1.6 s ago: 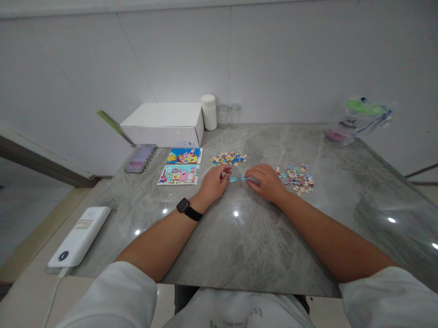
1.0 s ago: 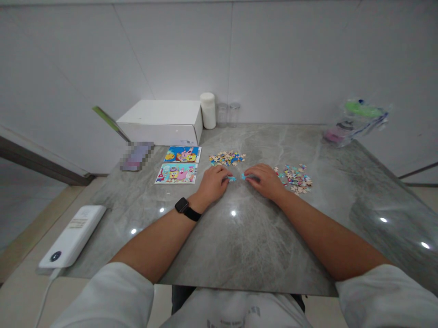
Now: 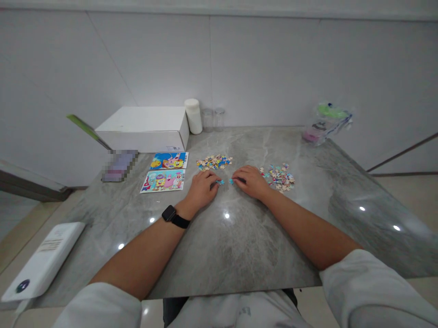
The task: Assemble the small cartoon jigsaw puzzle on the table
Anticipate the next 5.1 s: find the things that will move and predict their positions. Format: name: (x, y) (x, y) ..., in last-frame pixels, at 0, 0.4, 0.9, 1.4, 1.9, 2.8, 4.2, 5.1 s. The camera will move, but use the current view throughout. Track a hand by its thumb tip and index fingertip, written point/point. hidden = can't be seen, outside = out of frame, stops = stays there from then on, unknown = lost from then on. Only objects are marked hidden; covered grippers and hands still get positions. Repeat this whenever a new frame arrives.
light blue puzzle piece: hidden hidden hidden (284, 168) (267, 154) hidden (237, 175) (234, 180)
left hand: (217, 184)/(222, 181) (219, 186)/(223, 184) (217, 184)/(220, 184) (217, 183)/(219, 183) (218, 180)/(220, 177) (221, 180)/(220, 184) (227, 194)/(232, 183) (231, 199)/(234, 186)
right hand: (234, 180)/(232, 180) (272, 147)/(269, 148) (293, 164)/(291, 164) (284, 170)/(285, 168) (270, 152)/(270, 156) unknown

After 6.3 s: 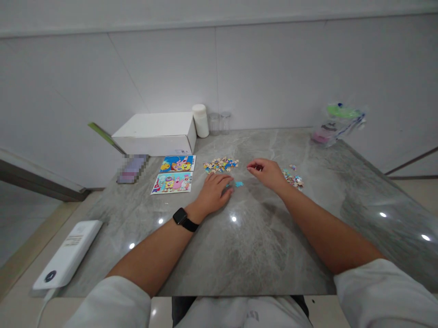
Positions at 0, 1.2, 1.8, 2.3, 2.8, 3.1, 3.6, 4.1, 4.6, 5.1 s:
blue and purple puzzle piece: hidden hidden hidden hidden hidden hidden hidden hidden (296, 180) (252, 170)
tan puzzle piece: hidden (300, 181) (307, 182) (307, 177) (307, 182) (309, 182) hidden hidden hidden hidden
left hand: (232, 191)/(235, 181) (228, 187)/(232, 180) (229, 189)/(233, 181) (232, 190)/(236, 183) (234, 193)/(238, 191) (234, 193)/(237, 192) (234, 193)/(238, 192) (233, 193)/(237, 192) (233, 192)/(238, 192) (229, 184)/(230, 182)
right hand: (249, 170)/(247, 170) (301, 183)/(298, 183) (309, 181)/(306, 181) (310, 177)/(306, 173) (310, 184)/(304, 178) (313, 183)/(308, 180) (304, 182)/(301, 181) (292, 192)/(290, 192) (295, 181)/(292, 178) (251, 171)/(256, 168)

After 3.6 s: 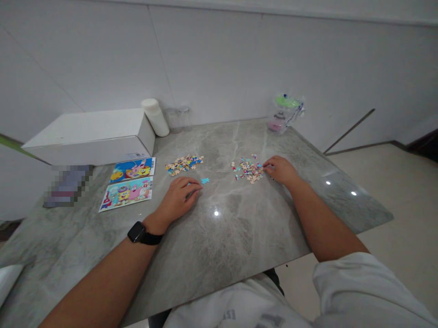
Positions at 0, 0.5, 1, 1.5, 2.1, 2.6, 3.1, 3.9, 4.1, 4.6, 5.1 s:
blue and purple puzzle piece: hidden hidden (254, 168) (209, 167) (187, 177) (189, 177) (209, 162) (212, 165) (212, 174) (214, 177) (215, 177)
left hand: (199, 192)/(203, 190) (198, 191)/(202, 190) (198, 191)/(203, 189) (191, 184)/(193, 181) (185, 177)/(186, 180) (188, 178)/(187, 182) (195, 187)/(198, 184) (200, 195)/(207, 188) (200, 197)/(208, 191) (194, 190)/(200, 182) (184, 186)/(188, 177)
right hand: (264, 169)/(262, 168) (254, 180)/(252, 180) (253, 170)/(252, 167) (210, 166)/(216, 162) (193, 178)/(192, 177) (192, 178)/(193, 175) (209, 163)/(212, 160) (212, 166)/(215, 165) (214, 175)/(214, 173) (217, 176)/(215, 176) (217, 177)/(215, 176)

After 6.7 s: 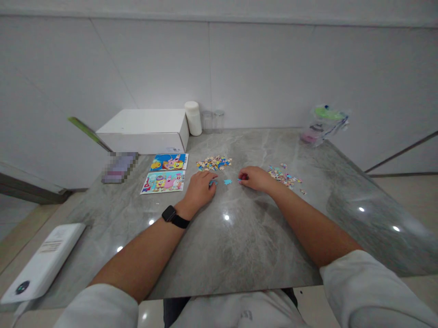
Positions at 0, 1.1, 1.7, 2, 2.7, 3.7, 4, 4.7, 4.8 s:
right hand: (241, 183)/(239, 180) (287, 174)/(286, 174) (283, 173)/(283, 173) (282, 171)/(283, 172) (285, 167)/(283, 166) (273, 170)/(269, 168) (276, 178)/(274, 177) (274, 170)/(274, 169) (280, 178)/(279, 176)

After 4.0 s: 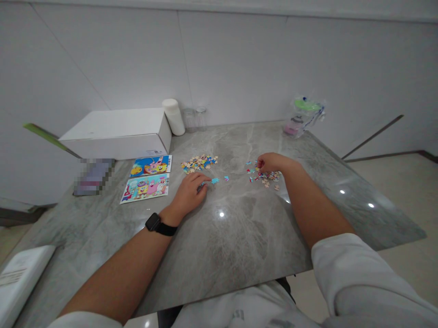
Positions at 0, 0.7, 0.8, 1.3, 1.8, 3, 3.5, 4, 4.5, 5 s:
red and pink patterned puzzle piece: hidden hidden hidden hidden hidden (267, 169) (219, 179) (219, 182) stops
left hand: (206, 185)/(211, 181) (206, 185)/(211, 181) (206, 185)/(211, 181) (205, 185)/(211, 181) (206, 184)/(211, 181) (206, 185)/(212, 181) (213, 187)/(212, 187) (210, 180)/(207, 187) (214, 183)/(210, 189) (214, 185)/(210, 192)
right hand: (263, 172)/(260, 171) (260, 164)/(260, 163) (266, 171)/(265, 169) (268, 167)/(267, 167) (263, 165)/(261, 164) (266, 171)/(267, 171) (216, 180)/(221, 176) (218, 183)/(216, 177) (218, 185)/(214, 180) (220, 185)/(215, 184)

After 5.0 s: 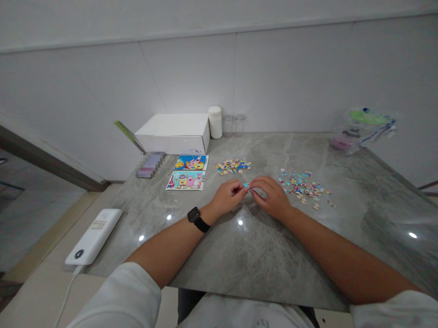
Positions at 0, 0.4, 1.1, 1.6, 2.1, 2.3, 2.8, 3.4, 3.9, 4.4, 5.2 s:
red and pink patterned puzzle piece: (250, 189) (270, 185) (264, 204) stops
dark multicolored puzzle piece: hidden hidden hidden hidden hidden hidden hidden (312, 181) (305, 184) (258, 184) (254, 188)
left hand: (248, 189)/(242, 195) (244, 189)/(244, 192) (255, 208)/(259, 206) (261, 220)/(266, 212) (260, 215)/(267, 209) (258, 209)/(264, 204) (252, 201)/(258, 197) (248, 198)/(255, 194) (249, 200)/(255, 197) (248, 196)/(248, 189) (247, 200)/(247, 194)
right hand: (253, 191)/(249, 189) (273, 189)/(270, 187) (271, 205)/(266, 204) (315, 190)/(312, 190) (315, 194)/(312, 194) (308, 193)/(305, 191) (312, 191)/(307, 190) (313, 185)/(310, 183) (303, 186)/(303, 185) (258, 182)/(258, 183) (255, 188)/(253, 188)

